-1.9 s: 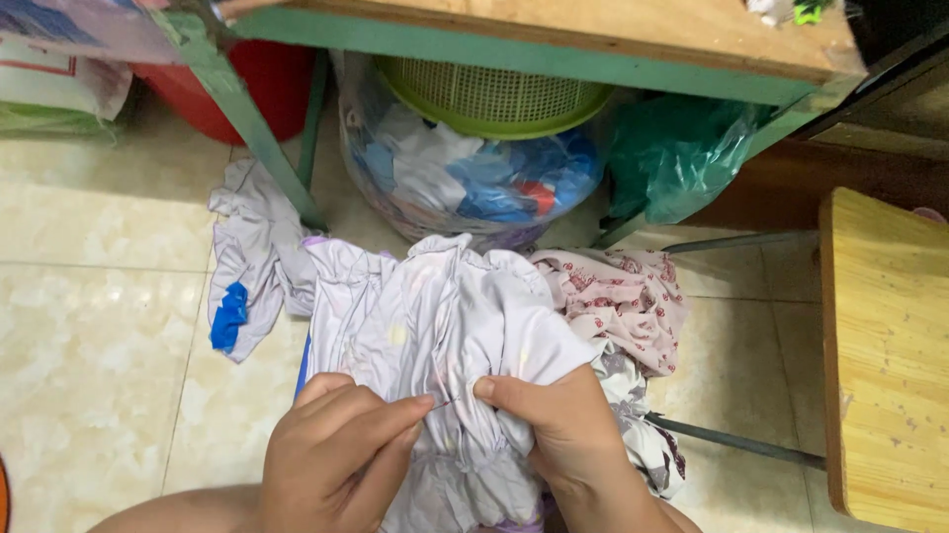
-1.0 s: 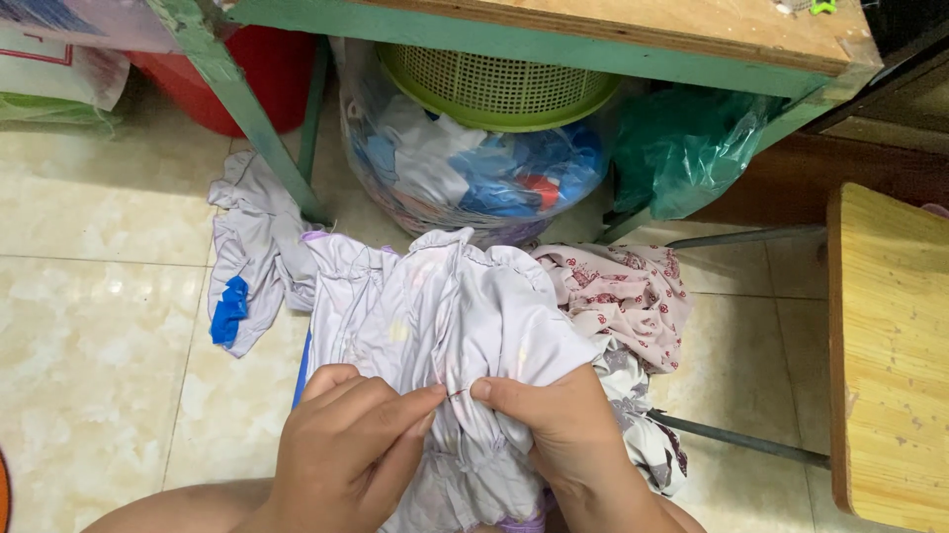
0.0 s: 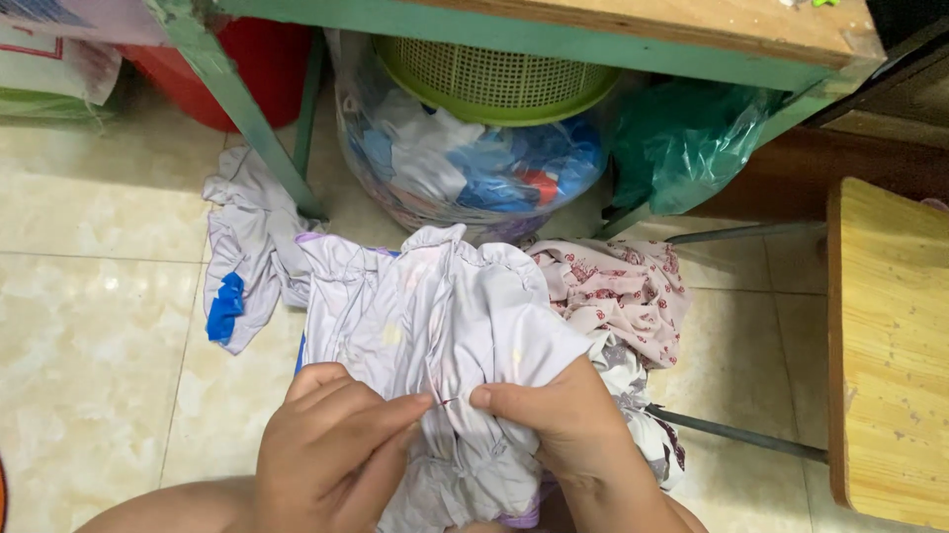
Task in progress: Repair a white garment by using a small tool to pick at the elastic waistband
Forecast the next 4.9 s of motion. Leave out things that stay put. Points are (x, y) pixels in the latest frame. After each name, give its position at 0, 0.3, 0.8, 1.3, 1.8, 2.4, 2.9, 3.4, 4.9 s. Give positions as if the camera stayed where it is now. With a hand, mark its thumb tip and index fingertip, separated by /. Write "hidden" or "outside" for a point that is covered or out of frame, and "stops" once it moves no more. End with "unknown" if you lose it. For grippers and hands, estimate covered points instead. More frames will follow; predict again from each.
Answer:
white garment with elastic waistband: (437, 358) (438, 357) (437, 356) (437, 358) (433, 363) (446, 360) (444, 361) (411, 369) (412, 364)
small seam ripper: (437, 404) (443, 407) (443, 403) (443, 404) (411, 386) (311, 343) (402, 351) (337, 308) (429, 383)
left hand: (409, 422)/(429, 404) (416, 426)/(439, 406) (414, 420)/(435, 400) (410, 422)/(437, 404) (397, 400)/(409, 380) (295, 356)/(312, 338) (396, 364)/(412, 342) (325, 329)/(341, 309) (407, 401)/(421, 389)
right hand: (471, 394)/(485, 315) (471, 390)/(485, 312) (473, 386)/(485, 313) (474, 385)/(488, 316) (457, 419)/(471, 321) (457, 355)/(498, 284) (458, 367)/(485, 288) (455, 380)/(475, 300) (465, 360)/(480, 288)

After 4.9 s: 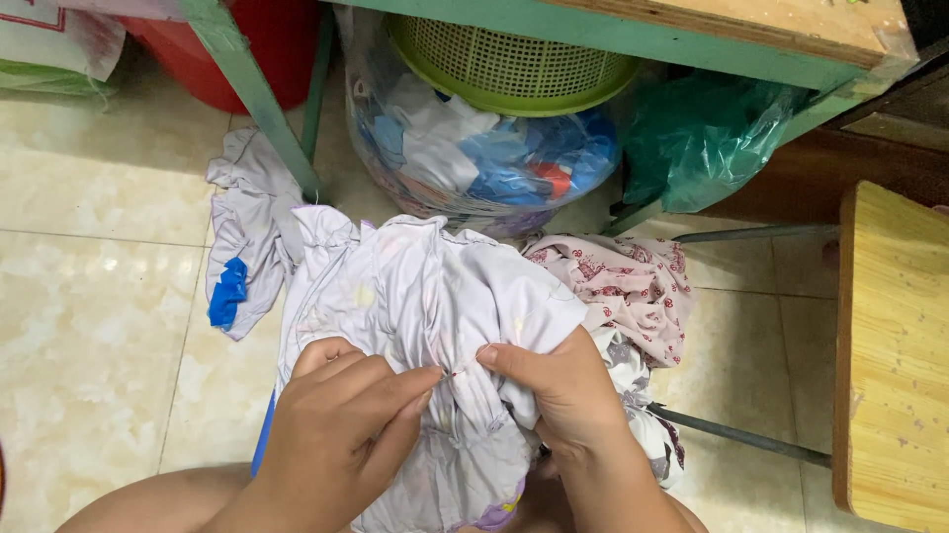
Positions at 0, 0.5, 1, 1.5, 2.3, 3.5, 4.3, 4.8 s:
small seam ripper: (443, 376) (444, 370) (275, 311) (443, 381) (449, 375) (285, 316) (445, 386) (447, 383)
left hand: (420, 393)/(435, 382) (426, 383)/(442, 371) (272, 321)/(269, 291) (416, 396)/(436, 386) (423, 390)/(440, 378) (271, 334)/(272, 303) (418, 405)/(437, 389) (422, 401)/(438, 386)
right hand: (480, 353)/(493, 280) (465, 381)/(481, 289) (470, 379)/(491, 281) (472, 374)/(489, 286) (474, 369)/(489, 282) (468, 382)/(484, 289) stops

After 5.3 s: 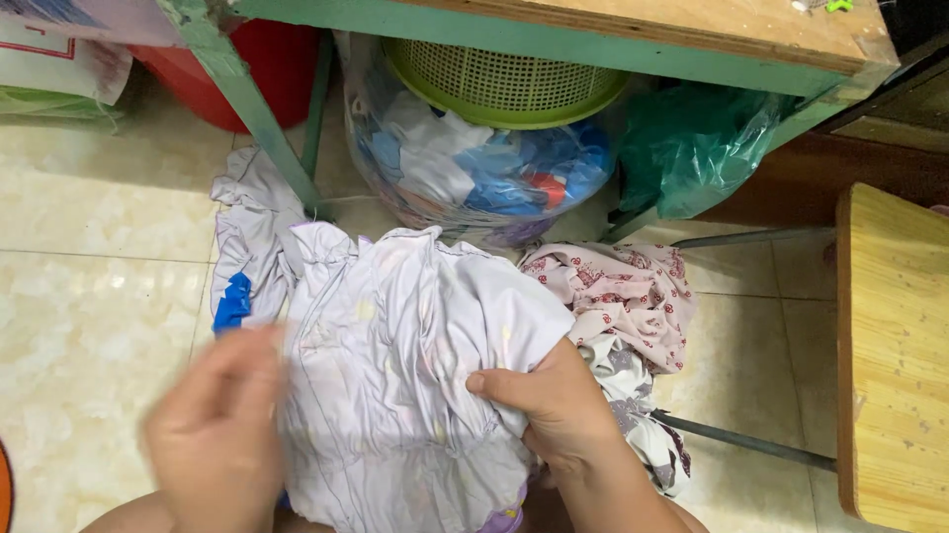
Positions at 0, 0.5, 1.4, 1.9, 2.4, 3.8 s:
small seam ripper: (282, 332) (444, 392) (360, 368) (442, 400) (448, 395) (437, 403)
left hand: (275, 355)/(276, 333) (417, 409)/(433, 398) (346, 382)/(364, 363) (415, 416)/(436, 400) (422, 416)/(440, 400) (406, 419)/(427, 402)

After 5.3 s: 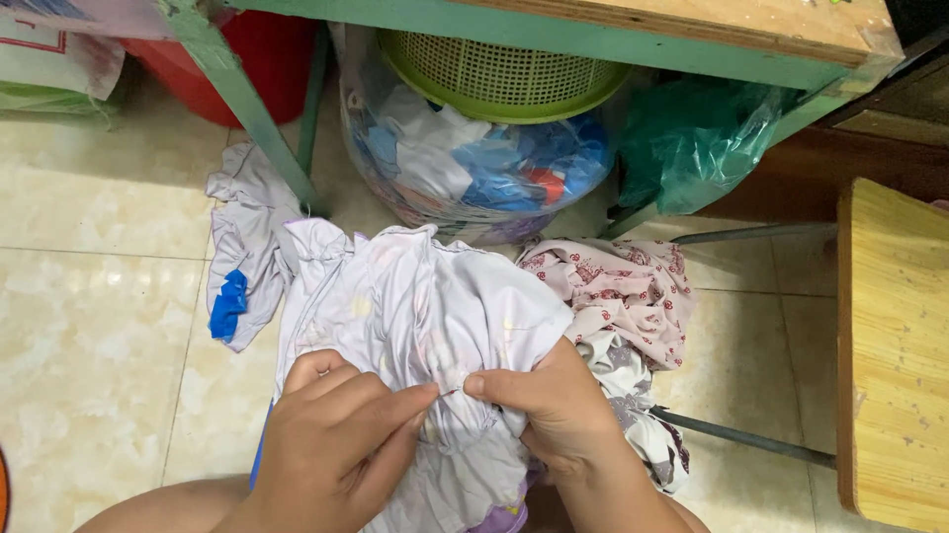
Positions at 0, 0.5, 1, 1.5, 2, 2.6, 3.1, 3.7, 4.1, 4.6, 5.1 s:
small seam ripper: (440, 394) (153, 301) (440, 395) (441, 395) (143, 310) (443, 410) (444, 406) (384, 392) (226, 306) (441, 407) (443, 402)
left hand: (414, 410)/(435, 394) (155, 326)/(158, 298) (410, 414)/(432, 394) (409, 413)/(433, 397) (145, 339)/(147, 313) (413, 422)/(440, 411) (413, 422)/(437, 405) (382, 410)/(386, 393) (213, 325)/(215, 303) (409, 422)/(433, 406) (413, 415)/(437, 402)

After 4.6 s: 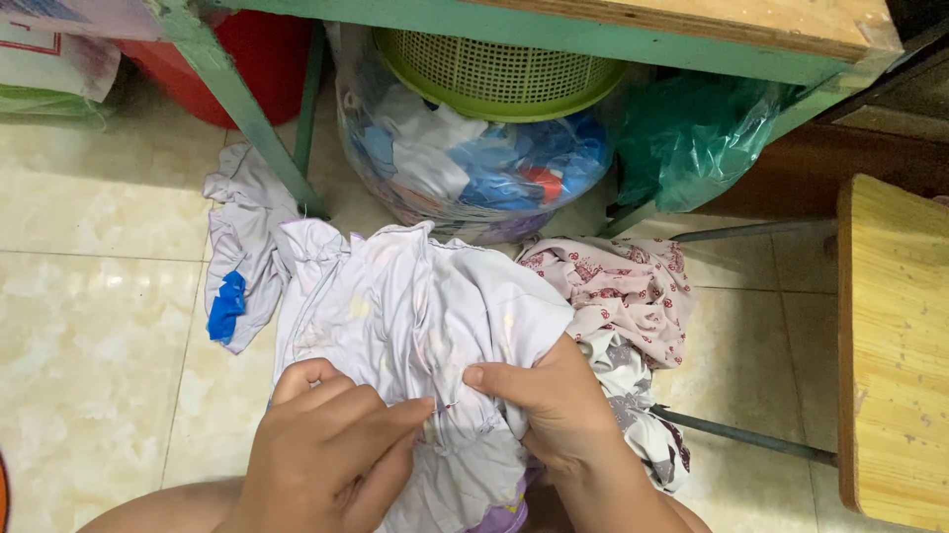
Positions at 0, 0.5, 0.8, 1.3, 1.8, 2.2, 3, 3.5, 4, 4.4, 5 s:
small seam ripper: (437, 409) (440, 403) (152, 337) (437, 409) (439, 409) (404, 411) (439, 411) (442, 411) (434, 396) (393, 373) (401, 399)
left hand: (405, 424)/(429, 408) (409, 417)/(433, 404) (162, 358)/(156, 344) (407, 423)/(430, 413) (410, 426)/(431, 409) (386, 430)/(397, 405) (412, 426)/(433, 412) (416, 425)/(437, 412) (410, 410)/(431, 399) (378, 384)/(389, 365) (376, 424)/(399, 397)
right hand: (465, 375)/(478, 292) (463, 375)/(478, 284) (464, 373)/(480, 288) (464, 371)/(478, 286) (465, 370)/(479, 284) (462, 370)/(481, 283) (460, 366)/(477, 281) (461, 367)/(473, 285) (460, 367)/(473, 287) (438, 417)/(435, 338) (457, 397)/(460, 317)

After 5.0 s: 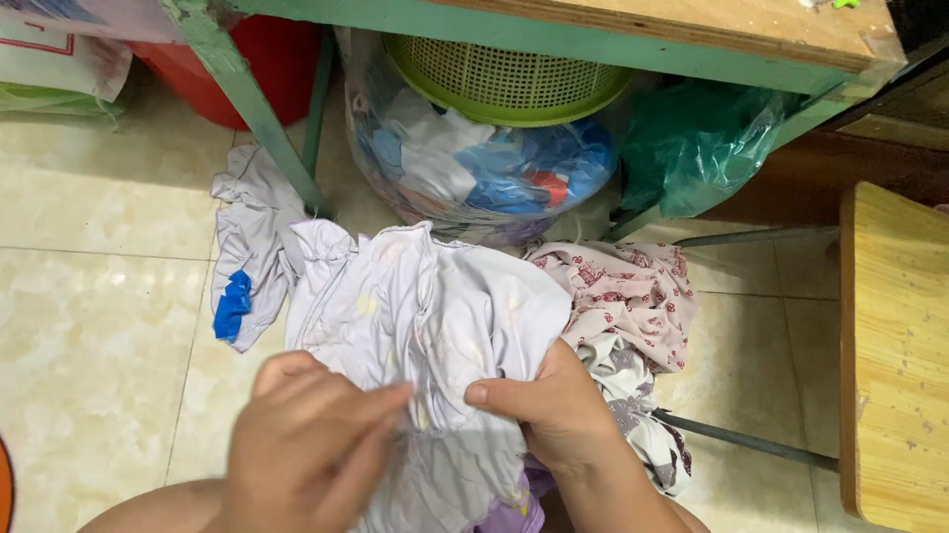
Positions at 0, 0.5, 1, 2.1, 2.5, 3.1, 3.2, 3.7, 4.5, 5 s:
small seam ripper: (412, 395) (438, 396) (155, 299) (439, 394) (178, 299) (438, 404) (436, 401) (439, 399) (432, 403) (442, 398)
left hand: (387, 420)/(411, 393) (407, 415)/(425, 400) (157, 329)/(156, 303) (408, 414)/(429, 400) (171, 328)/(169, 302) (406, 424)/(428, 404) (404, 420)/(426, 400) (412, 417)/(434, 400) (407, 420)/(426, 402) (412, 417)/(436, 396)
right hand: (466, 395)/(469, 317) (464, 389)/(479, 298) (467, 393)/(477, 308) (466, 386)/(479, 303) (469, 385)/(478, 308) (469, 383)/(475, 304) (469, 385)/(477, 304) (463, 387)/(470, 314) (468, 382)/(473, 302) (462, 383)/(469, 314)

